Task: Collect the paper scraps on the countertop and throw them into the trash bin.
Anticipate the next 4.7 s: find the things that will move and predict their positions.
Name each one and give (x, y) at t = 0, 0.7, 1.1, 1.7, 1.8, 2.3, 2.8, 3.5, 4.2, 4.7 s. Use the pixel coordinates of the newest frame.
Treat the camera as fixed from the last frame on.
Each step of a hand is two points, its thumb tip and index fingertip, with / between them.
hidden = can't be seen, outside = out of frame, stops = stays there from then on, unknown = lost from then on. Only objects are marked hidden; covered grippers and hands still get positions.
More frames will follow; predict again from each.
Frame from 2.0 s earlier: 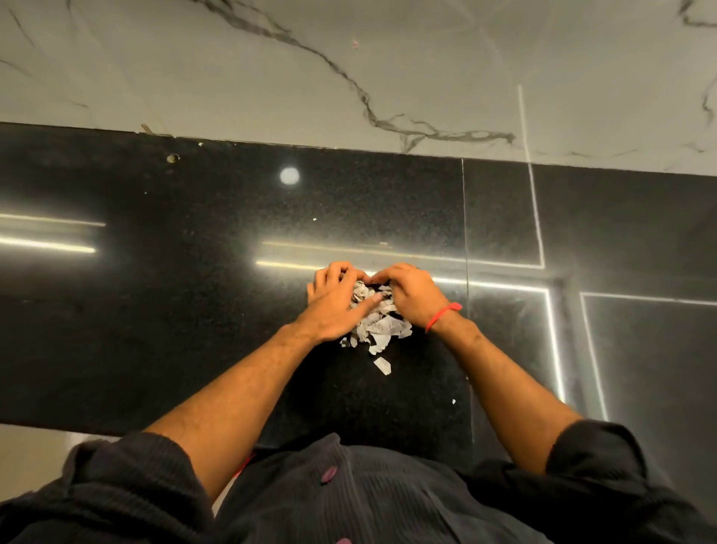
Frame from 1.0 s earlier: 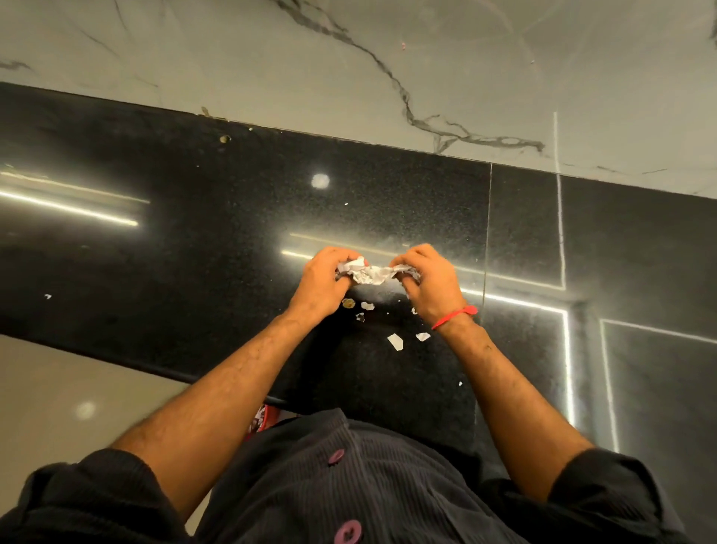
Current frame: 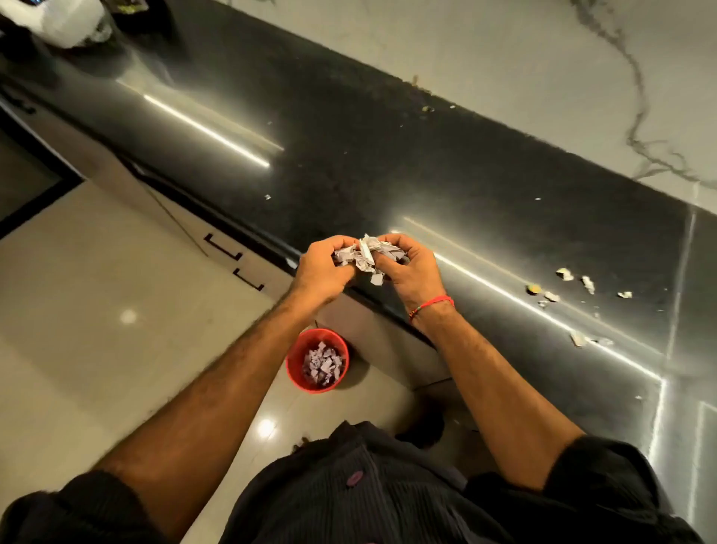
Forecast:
large bunch of paper scraps: (367, 255) (294, 341) (311, 358) (295, 362) (295, 362) hidden hidden hidden hidden hidden
left hand: (358, 270)/(361, 251) (300, 349)/(295, 344) (312, 372)/(312, 361) (298, 374)/(290, 353) (290, 370)/(284, 349) (289, 346)/(282, 327) (420, 314)/(418, 281) (546, 319)/(537, 286) (565, 287)/(569, 271) (566, 286)/(575, 282)
right hand: (368, 256)/(370, 247) (292, 343)/(294, 338) (323, 364)/(319, 355) (309, 362)/(310, 350) (304, 359)/(304, 348) (309, 347)/(299, 339) (464, 300)/(459, 285) (625, 385)/(647, 380) (629, 309)/(613, 299) (581, 309)/(577, 289)

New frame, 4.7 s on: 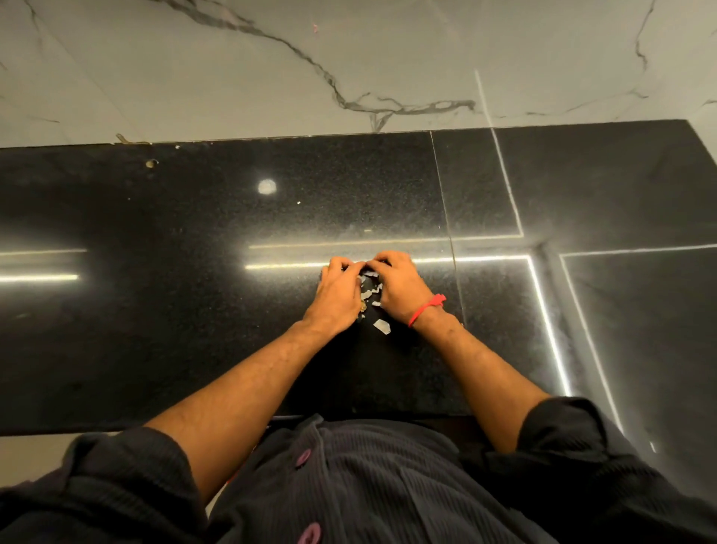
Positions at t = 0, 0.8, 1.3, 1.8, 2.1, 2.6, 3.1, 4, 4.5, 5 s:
small bunch of paper scraps: (372, 301) (376, 312) (375, 313) (375, 313) (373, 311) (373, 312) (327, 309) (109, 490) (201, 464) hidden
left hand: (354, 281)/(364, 269) (350, 303)/(360, 290) (352, 321)/(356, 295) (379, 340)/(359, 290) (379, 333)/(354, 280) (367, 317)/(368, 303) (324, 315)/(331, 307) (112, 497)/(106, 489) (201, 471)/(197, 469) (210, 469)/(212, 467)
right hand: (382, 291)/(372, 272) (442, 321)/(418, 300) (404, 320)/(386, 306) (414, 303)/(397, 284) (381, 333)/(379, 293) (379, 322)/(371, 306) (343, 307)/(332, 302) (124, 482)/(111, 484) (207, 455)/(201, 457) (228, 454)/(224, 453)

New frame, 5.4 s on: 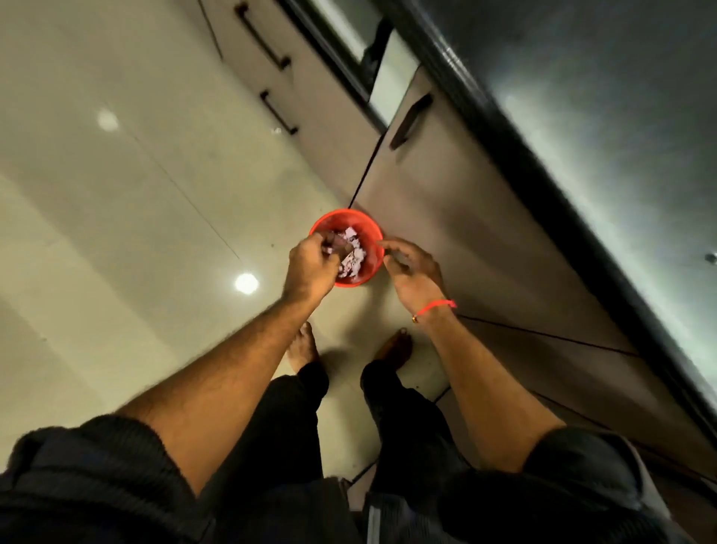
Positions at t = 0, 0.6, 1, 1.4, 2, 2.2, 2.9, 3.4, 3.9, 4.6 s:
tiny paper crumbs: outside outside outside outside outside outside (595, 359) (520, 365) (344, 283) hidden
left hand: (348, 246)/(350, 245) (681, 284)/(692, 292) outside outside (661, 371)/(666, 402) (657, 382)/(657, 411) (627, 358)/(658, 390) (556, 351)/(591, 372) (349, 264)/(374, 260) (308, 236)/(341, 242)
right hand: (390, 262)/(379, 247) outside outside outside outside outside (712, 460)/(655, 389) outside/(682, 381) (411, 313)/(392, 293) (323, 259)/(316, 244)

